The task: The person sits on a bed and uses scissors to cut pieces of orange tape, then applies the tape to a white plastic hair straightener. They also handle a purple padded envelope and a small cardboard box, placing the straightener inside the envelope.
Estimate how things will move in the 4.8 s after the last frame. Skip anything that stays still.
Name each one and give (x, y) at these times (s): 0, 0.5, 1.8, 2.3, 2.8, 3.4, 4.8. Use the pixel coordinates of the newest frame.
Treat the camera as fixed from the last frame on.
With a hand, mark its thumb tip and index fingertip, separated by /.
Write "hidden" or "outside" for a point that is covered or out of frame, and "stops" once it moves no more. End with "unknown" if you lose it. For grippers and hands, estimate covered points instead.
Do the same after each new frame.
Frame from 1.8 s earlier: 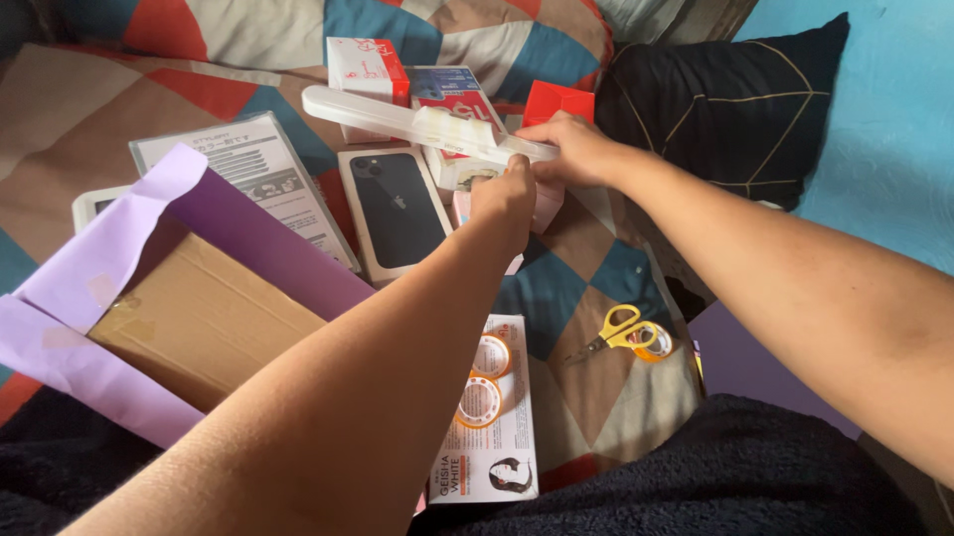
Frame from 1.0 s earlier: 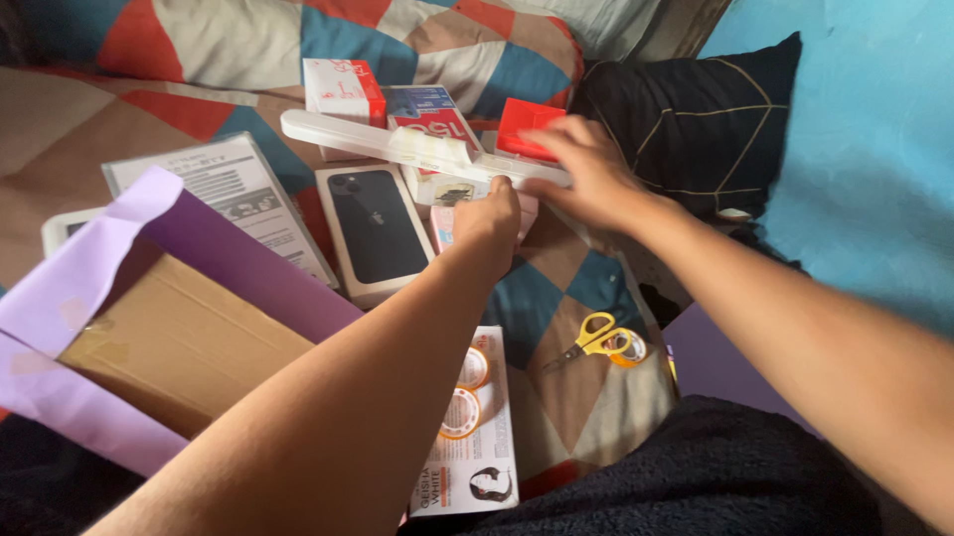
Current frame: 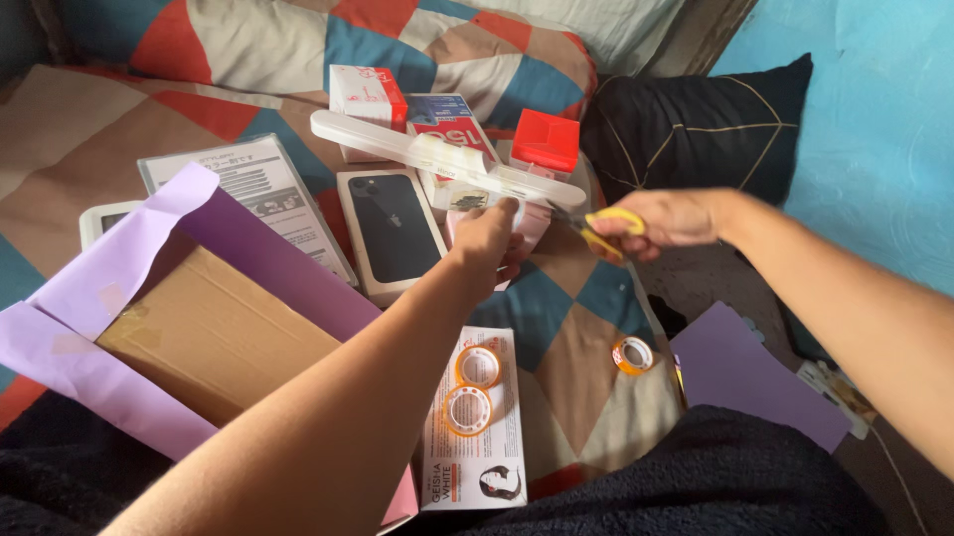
yellow-handled scissors: (596, 231) (538, 211) (613, 371) (613, 371) (613, 371) (613, 371) (623, 288)
left hand: (514, 200)/(512, 210) (514, 203)/(509, 216) (566, 253)/(544, 243) (559, 232)/(540, 296) (599, 220)/(561, 241) (571, 194)/(548, 219) (539, 213)/(541, 259)
right hand: (597, 221)/(607, 253) (544, 207)/(549, 222) (556, 225)/(543, 222) (584, 200)/(573, 209) (587, 183)/(587, 187) (564, 181)/(567, 184) (616, 296)/(611, 272)

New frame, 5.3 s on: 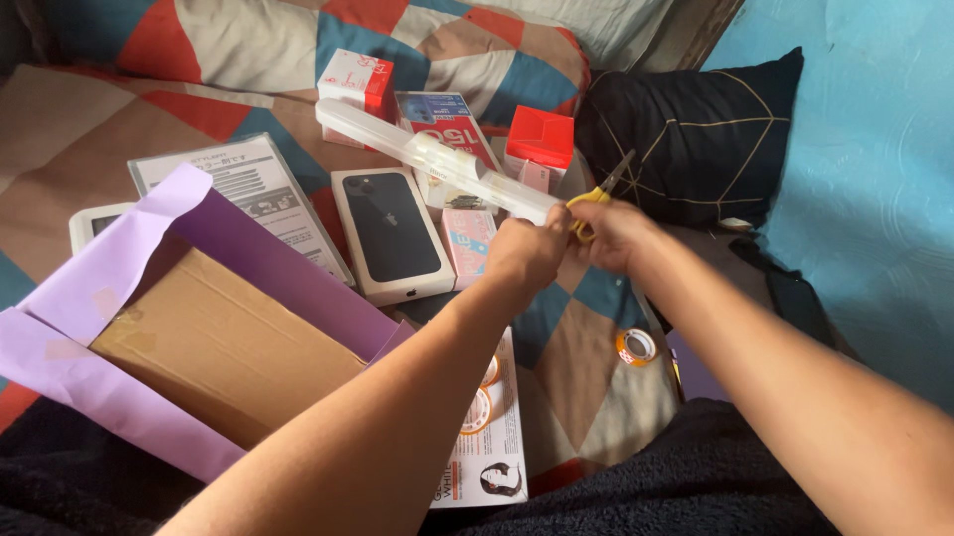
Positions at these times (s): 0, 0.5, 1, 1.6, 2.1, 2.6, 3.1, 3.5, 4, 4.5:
yellow-handled scissors: (596, 198) (609, 201) (636, 273) (583, 262) (671, 316) (672, 359) stops
left hand: (563, 208)/(553, 256) (559, 232)/(534, 261) (550, 237)/(546, 268) (543, 244)/(539, 278) (528, 224)/(530, 255) (580, 209)/(571, 216) (539, 188)/(545, 223) (548, 188)/(557, 228) (527, 209)/(524, 242) (519, 215)/(513, 258)
right hand: (564, 207)/(560, 206) (596, 215)/(631, 198) (640, 270)/(631, 287) (587, 253)/(586, 265) (689, 325)/(658, 316) (573, 196)/(559, 198) (546, 171)/(538, 176) (552, 181)/(552, 186) (544, 182)/(549, 189) (549, 202)/(561, 200)

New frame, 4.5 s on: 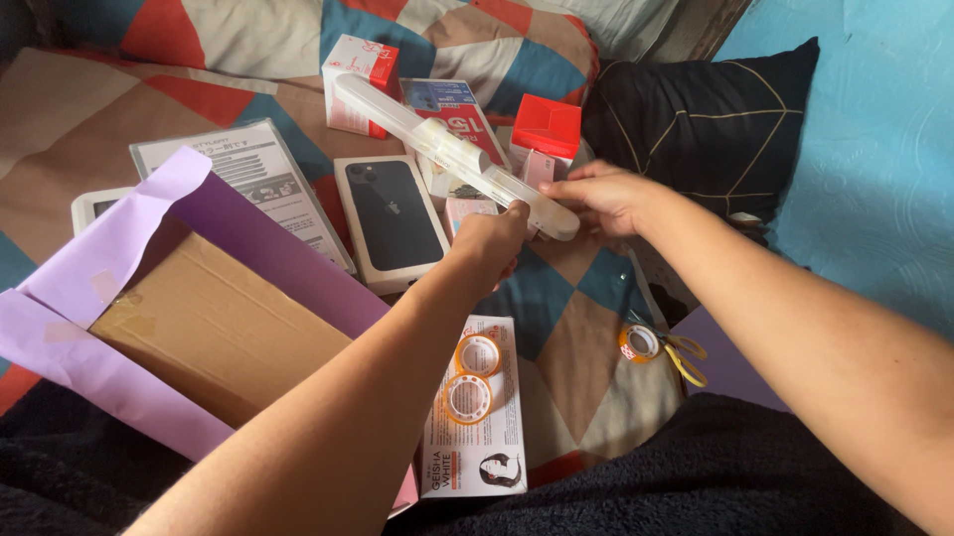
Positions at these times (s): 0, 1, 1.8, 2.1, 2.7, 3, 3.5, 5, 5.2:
yellow-handled scissors: (672, 350) (672, 350) (672, 350) (672, 350) (665, 329) (654, 331) (612, 214) (640, 407) (638, 416)
left hand: (521, 204)/(516, 247) (532, 198)/(525, 249) (531, 213)/(526, 243) (519, 208)/(519, 223) (524, 222)/(520, 243) (518, 222)/(519, 237) (508, 215)/(514, 233) (506, 212)/(501, 216) (525, 213)/(521, 217)
right hand: (553, 191)/(565, 189) (553, 182)/(547, 183) (615, 176)/(605, 176) (674, 348)/(660, 325) (678, 352)/(670, 310) (667, 351)/(659, 321) (619, 179)/(597, 244) (650, 392)/(639, 391) (594, 302)/(586, 276)

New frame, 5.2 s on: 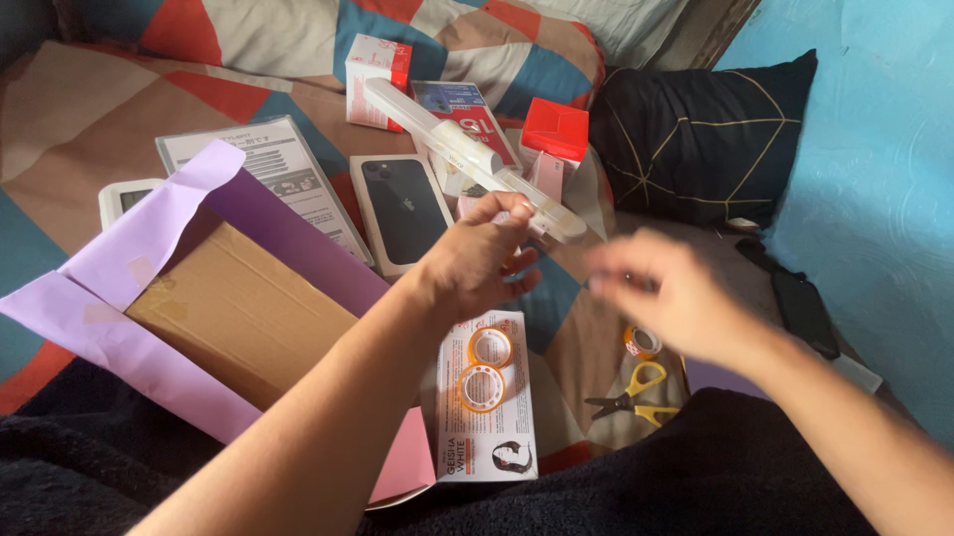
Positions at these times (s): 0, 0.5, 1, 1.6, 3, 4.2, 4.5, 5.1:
white plastic hair straightener: (474, 158) (474, 158) (474, 158) (486, 178) (476, 160) (450, 174) (453, 183) (506, 179)
orange tape roll: hidden (513, 236) (466, 177) (424, 124) (426, 160) (412, 173) (420, 160) (441, 128)
left hand: (529, 208)/(526, 213) (518, 191)/(529, 196) (461, 121)/(424, 98) (440, 82)/(443, 119) (425, 136)/(435, 150) (398, 134)/(416, 158) (400, 136)/(418, 161) (437, 93)/(450, 123)
right hand: (594, 293)/(587, 269) (533, 200)/(522, 197) (480, 122)/(470, 132) (440, 80)/(441, 85) (447, 70)/(454, 108) (656, 409)/(639, 368) (610, 346)/(611, 328) (618, 213)/(595, 215)

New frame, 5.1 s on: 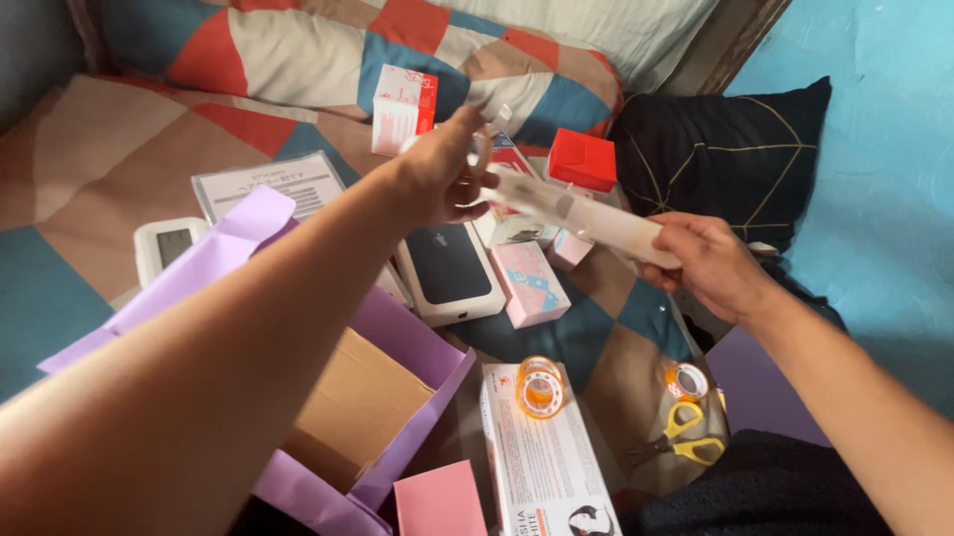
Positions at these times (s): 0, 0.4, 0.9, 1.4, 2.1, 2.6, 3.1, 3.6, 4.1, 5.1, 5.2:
white plastic hair straightener: (549, 205) (560, 147) (665, 258) (715, 300) (537, 126) (547, 115) (540, 126) (524, 130) (533, 134) stops
orange tape roll: (477, 153) (479, 159) (540, 216) (660, 302) (583, 205) (544, 153) hidden hidden hidden hidden hidden
left hand: (476, 120)/(485, 148) (482, 128)/(492, 154) (544, 179)/(562, 198) (682, 262)/(683, 280) (597, 171)/(598, 189) (553, 115)/(562, 136) (507, 100)/(504, 139) (488, 97)/(489, 139) (485, 108)/(486, 145) (481, 119)/(489, 148) (484, 120)/(492, 155)
right hand: (661, 237)/(635, 238) (665, 217)/(626, 233) (783, 291)/(753, 307) (846, 364)/(812, 371) (636, 144)/(622, 154) (606, 65)/(581, 95) (520, 68)/(518, 70) (493, 108)/(492, 96) (507, 77)/(495, 54) (497, 144)/(482, 120) (494, 139)/(484, 124)

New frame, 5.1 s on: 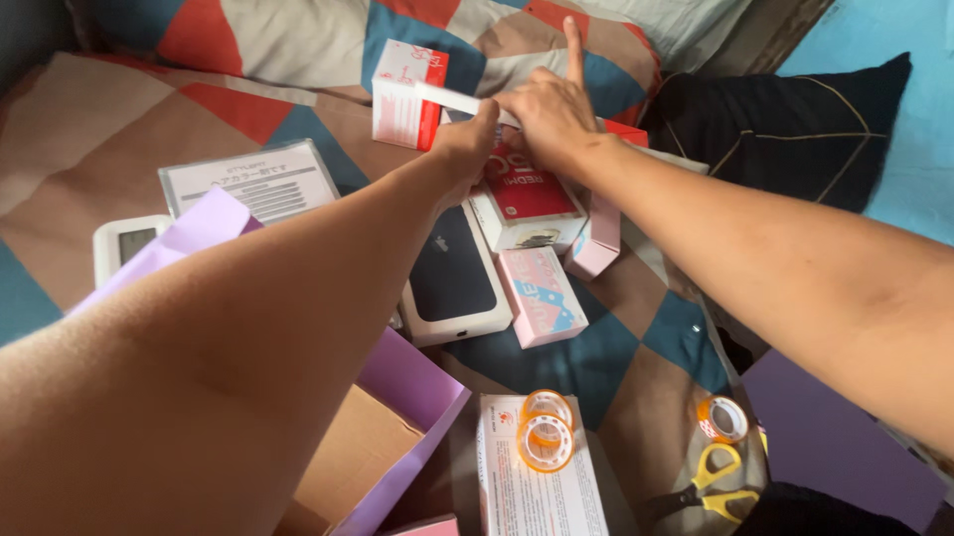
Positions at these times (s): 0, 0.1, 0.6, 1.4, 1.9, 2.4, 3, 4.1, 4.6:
white plastic hair straightener: (560, 128) (560, 125) (562, 130) (561, 144) (558, 155) (563, 155) (553, 151) (563, 173) (563, 173)
yellow-handled scissors: (707, 490) (707, 490) (707, 490) (718, 485) (694, 437) (595, 338) (613, 188) (709, 391) (714, 430)
orange tape roll: hidden hidden hidden (491, 165) (486, 161) (489, 168) (486, 172) (556, 203) (684, 360)
left hand: (495, 103)/(504, 137) (499, 104)/(507, 145) (497, 106)/(497, 136) (484, 117)/(495, 144) (483, 121)/(493, 151) (495, 124)/(500, 149) (491, 138)/(496, 153) (555, 164)/(558, 165) (715, 333)/(652, 322)
right hand: (513, 133)/(496, 104) (510, 127)/(498, 109) (501, 144)/(489, 115) (748, 494)/(703, 444) (710, 423)/(674, 390) (636, 373)/(594, 299) (619, 181)/(590, 217) (710, 395)/(718, 379) (673, 385)/(658, 295)

